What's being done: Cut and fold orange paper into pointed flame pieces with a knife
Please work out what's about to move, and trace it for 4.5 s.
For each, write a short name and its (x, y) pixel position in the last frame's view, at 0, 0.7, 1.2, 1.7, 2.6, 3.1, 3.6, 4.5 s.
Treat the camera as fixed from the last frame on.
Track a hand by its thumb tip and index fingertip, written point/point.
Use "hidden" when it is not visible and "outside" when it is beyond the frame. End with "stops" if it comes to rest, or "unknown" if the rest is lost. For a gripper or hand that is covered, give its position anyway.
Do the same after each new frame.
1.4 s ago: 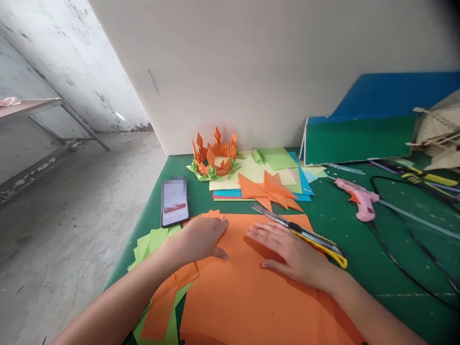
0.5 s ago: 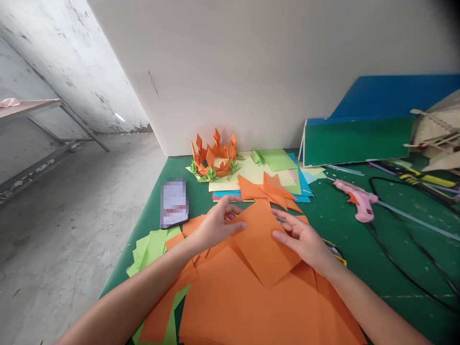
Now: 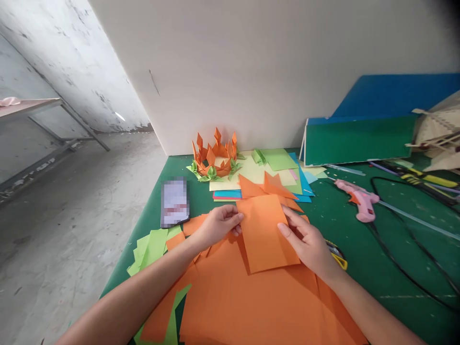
small orange paper square: (267, 233) (254, 240) (271, 257) (267, 247) (268, 246) (267, 247) (267, 247) (269, 258)
left hand: (248, 215)/(239, 222) (249, 214)/(243, 219) (263, 231)/(258, 225) (262, 232)/(254, 228) (265, 239)/(257, 229) (265, 239)/(257, 229) (264, 232)/(254, 226) (261, 241)/(267, 243)
right hand: (280, 224)/(274, 203) (267, 249)/(249, 238) (264, 237)/(273, 253) (268, 225)/(259, 226) (262, 232)/(256, 224) (262, 233)/(255, 223) (263, 234)/(255, 228) (267, 224)/(268, 235)

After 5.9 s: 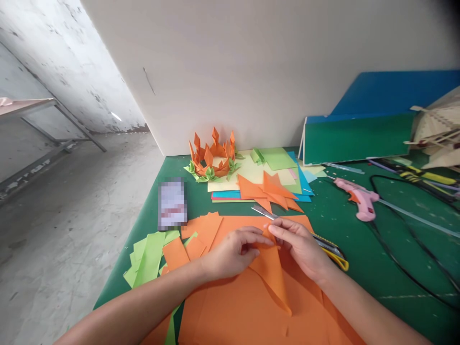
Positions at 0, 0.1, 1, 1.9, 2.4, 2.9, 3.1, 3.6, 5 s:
small orange paper square: (270, 267) (270, 267) (270, 273) (251, 252) (251, 254) (250, 254) (249, 254) (249, 254) (257, 254)
left hand: (255, 251)/(279, 247) (255, 251)/(279, 247) (252, 255)/(282, 250) (244, 234)/(252, 219) (246, 233)/(251, 237) (242, 241)/(252, 233) (242, 256)/(254, 232) (242, 259)/(254, 231) (249, 251)/(250, 227)
right hand: (269, 225)/(270, 231) (269, 225)/(271, 231) (270, 229)/(273, 237) (261, 248)/(246, 240) (258, 250)/(244, 242) (259, 249)/(244, 242) (258, 250)/(244, 242) (258, 251)/(243, 243) (280, 247)/(299, 268)

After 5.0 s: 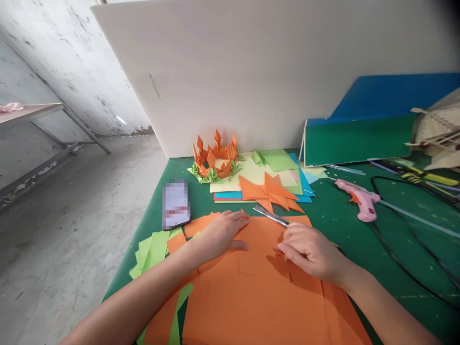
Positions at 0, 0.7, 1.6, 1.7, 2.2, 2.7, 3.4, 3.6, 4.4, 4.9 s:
small orange paper square: (259, 252) (258, 253) (261, 242) (261, 242) (263, 241) (268, 238) (268, 245) (267, 249) (259, 243) (259, 235)
left hand: (250, 249)/(252, 226) (250, 246)/(257, 227) (244, 217)/(245, 223) (237, 210)/(238, 216) (251, 226)/(254, 233) (243, 217)/(249, 218) (246, 224)/(251, 228) (243, 228)/(252, 233) (250, 242)/(257, 236) (245, 236)/(253, 239)
right hand: (280, 245)/(299, 266) (268, 245)/(274, 242) (277, 235)/(282, 246) (280, 235)/(285, 245) (278, 235)/(282, 245) (285, 261)/(281, 211) (291, 253)/(273, 252) (284, 253)/(265, 254) (280, 252)/(268, 255) (271, 237)/(271, 242)

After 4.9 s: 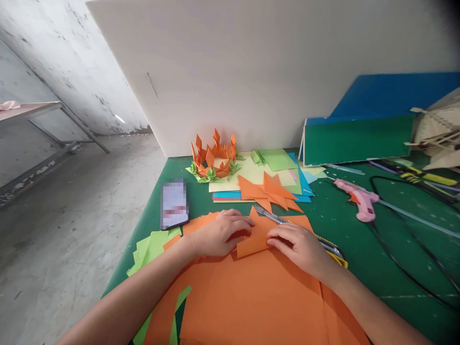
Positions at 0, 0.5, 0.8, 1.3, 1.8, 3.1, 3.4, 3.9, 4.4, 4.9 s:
left hand: (243, 237)/(251, 239) (250, 241)/(255, 240) (249, 239)/(263, 241) (252, 242)/(262, 239) (251, 243)/(264, 243) (252, 244)/(256, 248) (252, 244)/(258, 246) (251, 243)/(258, 246) (252, 250)/(262, 242) (255, 260)/(262, 242)
right hand: (270, 238)/(269, 243) (263, 232)/(266, 239) (275, 235)/(265, 231) (279, 245)/(264, 243) (279, 243)/(266, 243) (262, 262)/(252, 258) (259, 264)/(247, 259) (248, 273)/(237, 269) (284, 245)/(292, 258) (285, 243)/(284, 253)

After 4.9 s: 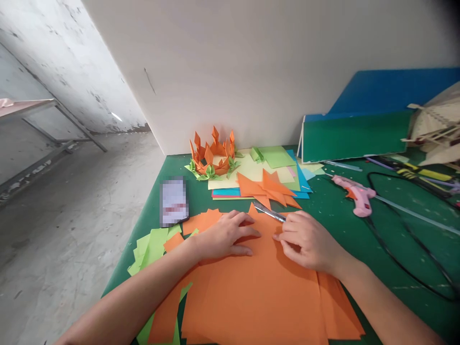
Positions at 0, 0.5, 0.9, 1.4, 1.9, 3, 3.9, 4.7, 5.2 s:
yellow and black utility knife: (276, 217) (300, 227) (299, 230) (303, 230) (304, 230) (297, 240) (314, 220) (326, 217) (326, 217)
left hand: (254, 255)/(261, 238) (254, 254)/(261, 227) (254, 254)/(260, 238) (252, 235)/(266, 232) (251, 234)/(265, 232) (252, 234)/(266, 233) (254, 239)/(265, 233) (253, 246)/(275, 231) (205, 245)/(225, 241)
right hand: (283, 238)/(282, 248) (295, 227)/(287, 218) (294, 232)/(279, 229) (291, 230)/(275, 227) (292, 231)/(280, 231) (282, 242)/(270, 242) (304, 219)/(288, 209) (287, 221)/(270, 209) (272, 241)/(237, 224)

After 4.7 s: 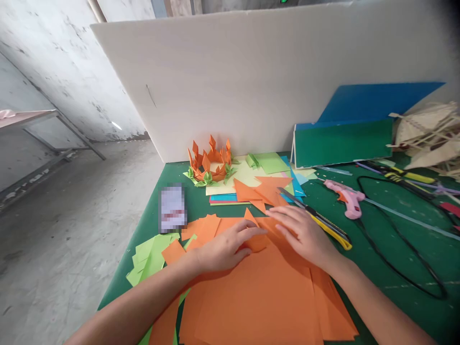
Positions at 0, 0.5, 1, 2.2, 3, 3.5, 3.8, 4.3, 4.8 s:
small orange paper square: (256, 235) (252, 239) (254, 235) (257, 236) (249, 227) (250, 233) (250, 226) (254, 230) (253, 232)
left hand: (248, 249)/(269, 234) (202, 248)/(222, 244) (219, 260)/(219, 225) (249, 229)/(250, 222) (238, 218)/(241, 211) (244, 224)/(246, 215) (250, 230)/(253, 223) (252, 234)/(250, 239) (252, 231)/(251, 235)
right hand: (280, 224)/(264, 213) (267, 244)/(233, 228) (263, 228)/(246, 229) (265, 220)/(265, 207) (257, 239)/(250, 232) (267, 236)/(252, 239) (261, 234)/(259, 238) (259, 230)/(265, 238) (257, 235)/(256, 226)

